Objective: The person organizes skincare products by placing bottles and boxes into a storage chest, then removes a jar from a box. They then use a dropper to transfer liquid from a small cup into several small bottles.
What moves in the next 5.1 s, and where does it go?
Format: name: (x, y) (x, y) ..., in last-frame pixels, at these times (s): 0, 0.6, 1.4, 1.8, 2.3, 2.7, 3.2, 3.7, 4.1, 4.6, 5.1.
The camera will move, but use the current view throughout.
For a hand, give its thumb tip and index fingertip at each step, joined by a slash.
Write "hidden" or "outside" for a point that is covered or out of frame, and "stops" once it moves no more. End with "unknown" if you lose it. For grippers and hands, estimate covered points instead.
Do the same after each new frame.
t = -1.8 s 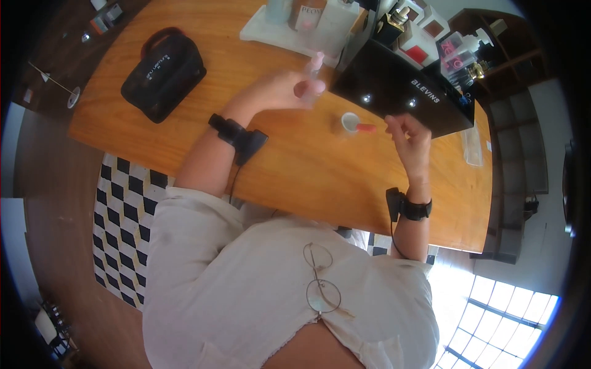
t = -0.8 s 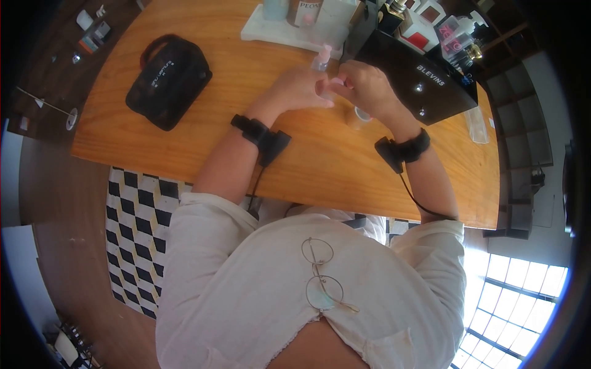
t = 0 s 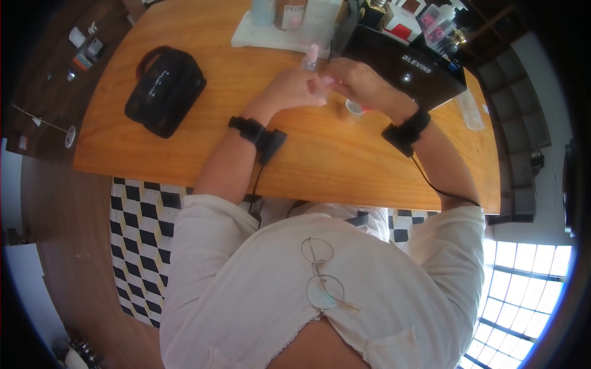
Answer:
pink bottle cap: (329, 82) (328, 82) (329, 82) (329, 83) (331, 83) (331, 83) (333, 84) (356, 77) (417, 102) (430, 133) (423, 120)
left hand: (322, 103)/(312, 93) (320, 104)/(313, 90) (322, 105)/(312, 93) (322, 105)/(313, 93) (323, 106)/(314, 93) (323, 106)/(315, 92) (323, 106)/(316, 93) (323, 103)/(316, 91) (325, 101)/(317, 88) (313, 71)/(305, 80) (300, 63)/(289, 78)
right hand: (329, 88)/(329, 79) (327, 86)/(327, 78) (329, 87)/(332, 78) (328, 86)/(335, 78) (334, 91)/(336, 79) (335, 88)/(337, 80) (340, 85)/(333, 80) (359, 84)/(350, 68) (418, 108)/(407, 87) (425, 144)/(429, 123) (419, 121)/(421, 116)

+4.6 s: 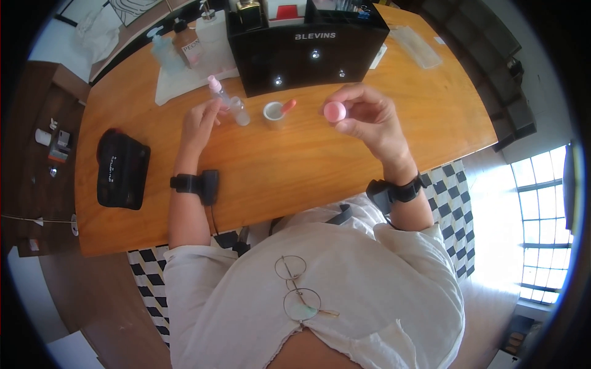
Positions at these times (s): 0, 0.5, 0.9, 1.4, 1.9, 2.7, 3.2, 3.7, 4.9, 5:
pink bottle cap: (334, 112) (353, 90) (348, 90) hidden hidden (342, 85) hidden hidden hidden hidden
dropper with red bulb: (282, 110) (282, 110) (282, 110) (282, 110) (282, 110) (282, 106) (283, 105) (282, 106) (289, 97) (290, 95)
left hand: (220, 100)/(224, 109) (209, 98)/(208, 115) (207, 102)/(207, 111) (207, 103)/(209, 111) (204, 104)/(205, 117) (205, 105)/(208, 116) (207, 103)/(209, 117) (208, 104)/(210, 116) (215, 101)/(219, 106) (225, 103)/(227, 100)
right hand: (335, 126)/(332, 100) (351, 92)/(351, 85) (346, 94)/(350, 89) (309, 68)/(323, 77) (296, 106)/(295, 92) (292, 103)/(291, 98) (293, 101)/(296, 98) (293, 100)/(297, 99) (300, 88)/(307, 90) (301, 85)/(306, 87)

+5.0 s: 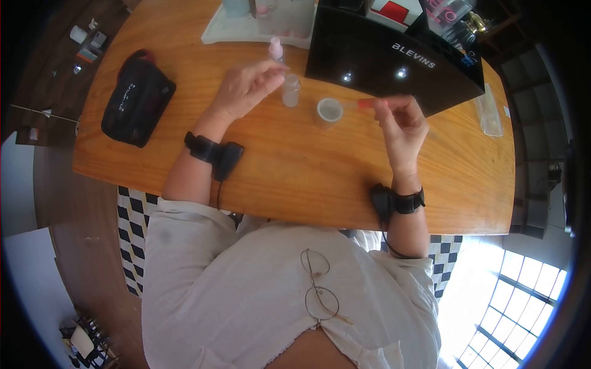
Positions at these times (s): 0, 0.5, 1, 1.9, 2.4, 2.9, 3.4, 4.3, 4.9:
small clear plastic bottle: (291, 91) (291, 89) (297, 87) (299, 88) (301, 92) (303, 97) (306, 102) (308, 108) (311, 112)
dropper with red bulb: (358, 104) (371, 94) (376, 94) (373, 95) (378, 94) (372, 95) (367, 96) (349, 105) (340, 110)
left hand: (281, 76)/(283, 72) (298, 104)/(290, 83) (302, 93)/(305, 84) (307, 101)/(306, 83) (309, 109)/(305, 87) (309, 114)/(311, 87) (311, 118)/(312, 92) (316, 127)/(315, 98) (317, 131)/(320, 101)
right hand: (376, 101)/(380, 106) (400, 92)/(395, 90) (406, 92)/(401, 89) (404, 92)/(397, 89) (409, 94)/(404, 89) (400, 97)/(398, 89) (393, 97)/(392, 93) (372, 102)/(373, 100) (361, 106)/(362, 104)

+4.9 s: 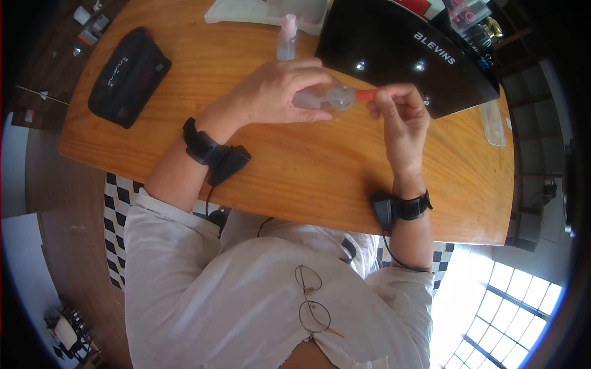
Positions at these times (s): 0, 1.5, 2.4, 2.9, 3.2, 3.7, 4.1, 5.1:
dropper with red bulb: (355, 96) (347, 99) (346, 98) (353, 99) (364, 95) (380, 92) stops
right hand: (379, 93)/(379, 91) (370, 97)/(372, 95) (369, 98)/(369, 93) (378, 95)/(379, 89) (392, 92)/(390, 87) (409, 91)/(409, 87) (410, 91)/(409, 87) (403, 90)/(404, 92)

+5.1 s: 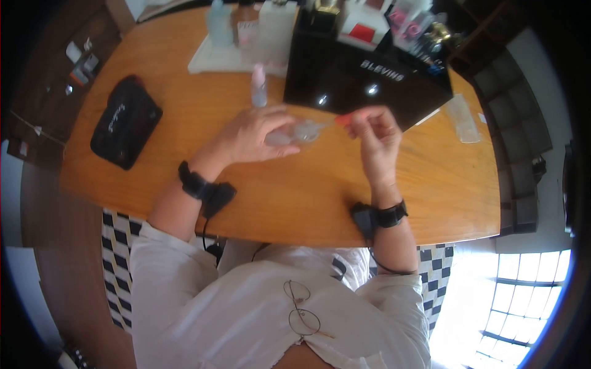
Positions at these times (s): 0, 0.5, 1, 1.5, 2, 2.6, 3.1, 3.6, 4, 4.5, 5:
dropper with red bulb: (333, 122) (341, 123) (337, 123) (333, 122) (333, 126) (317, 130) (315, 132) (320, 134) stops
left hand: (294, 149)/(300, 121) (296, 151)/(300, 124) (300, 148)/(303, 123) (297, 147)/(297, 120) (297, 149)/(296, 118) (291, 143)/(282, 121) (290, 142)/(283, 121) (293, 145)/(284, 124) (295, 148)/(286, 126) unknown
right hand: (355, 116)/(357, 116) (357, 118)/(356, 115) (356, 116)/(349, 118) (352, 119)/(347, 114) (350, 123)/(349, 121) (333, 131)/(334, 124) (330, 133)/(331, 126) (328, 135)/(331, 130) (330, 134)/(334, 134) (330, 136)/(335, 137) (330, 137)/(334, 132)

